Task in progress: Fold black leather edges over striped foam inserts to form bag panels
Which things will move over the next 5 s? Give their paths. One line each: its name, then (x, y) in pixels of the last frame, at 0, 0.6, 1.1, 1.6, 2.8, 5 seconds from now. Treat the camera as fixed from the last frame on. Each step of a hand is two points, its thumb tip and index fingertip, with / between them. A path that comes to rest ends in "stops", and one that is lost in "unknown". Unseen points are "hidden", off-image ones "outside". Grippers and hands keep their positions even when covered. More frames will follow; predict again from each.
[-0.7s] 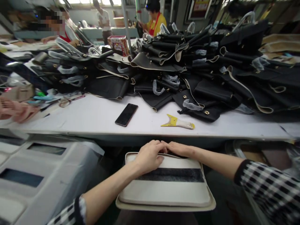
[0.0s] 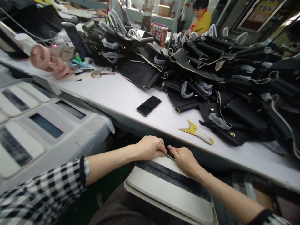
black leather bag with white striped base panel: (171, 182) (167, 181) (163, 178) (163, 177) (171, 176) (173, 187)
left hand: (164, 154)/(167, 154) (152, 151)/(156, 149) (142, 139)/(147, 146) (144, 149)/(144, 152) (155, 149)/(149, 148) (199, 215)/(194, 217)
right hand: (169, 147)/(170, 157) (158, 145)/(160, 156) (151, 144)/(149, 148) (146, 145)/(142, 148) (194, 166)/(184, 161) unknown

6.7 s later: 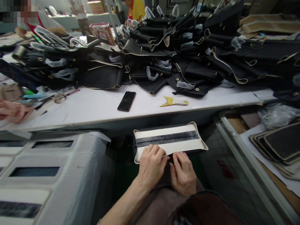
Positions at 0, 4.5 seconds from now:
black leather bag with white striped base panel: (168, 140) (174, 143)
left hand: (167, 157)/(165, 158) (225, 146)/(209, 148)

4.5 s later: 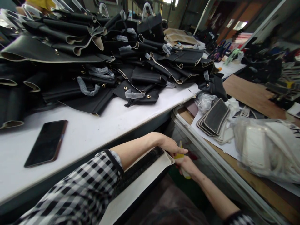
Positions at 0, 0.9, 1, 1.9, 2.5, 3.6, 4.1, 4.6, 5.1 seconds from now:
black leather bag with white striped base panel: (140, 177) (141, 176) (141, 175) (139, 174) (133, 178) (146, 173) (147, 167) (148, 161) (130, 178)
yellow pronged tool with white-wrapped handle: hidden (183, 174) (182, 174) (174, 176) (167, 177) (176, 169) (173, 159) (170, 149) (167, 141)
left hand: (187, 156)/(176, 160) (170, 160)/(177, 155) (169, 159)/(177, 155) (168, 158)/(175, 155) (175, 153)/(168, 148) (168, 161)/(168, 155) (165, 156)/(168, 152) (167, 141)/(164, 142) (153, 140)/(154, 141)

